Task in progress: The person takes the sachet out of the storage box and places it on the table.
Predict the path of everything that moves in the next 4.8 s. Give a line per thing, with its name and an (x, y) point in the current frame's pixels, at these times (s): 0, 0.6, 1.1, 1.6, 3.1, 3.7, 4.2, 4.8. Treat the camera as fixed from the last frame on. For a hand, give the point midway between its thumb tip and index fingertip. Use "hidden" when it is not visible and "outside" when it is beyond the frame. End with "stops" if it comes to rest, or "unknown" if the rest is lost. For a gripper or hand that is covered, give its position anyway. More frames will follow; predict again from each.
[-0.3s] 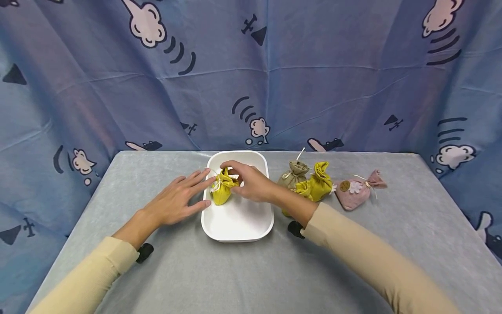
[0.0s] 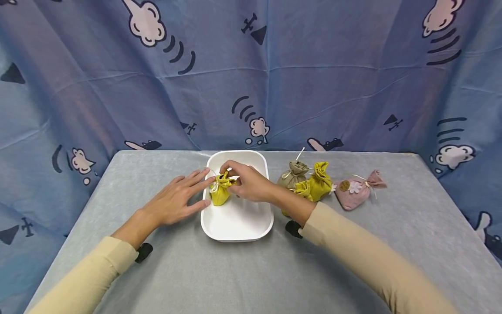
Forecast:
yellow drawstring sachet: (220, 191) (222, 192) (230, 192) (241, 184) (315, 175) (337, 190) (338, 202) (346, 209)
right hand: (233, 182) (235, 182) (238, 180) (252, 171) (336, 158) (358, 175) (356, 189) (364, 196)

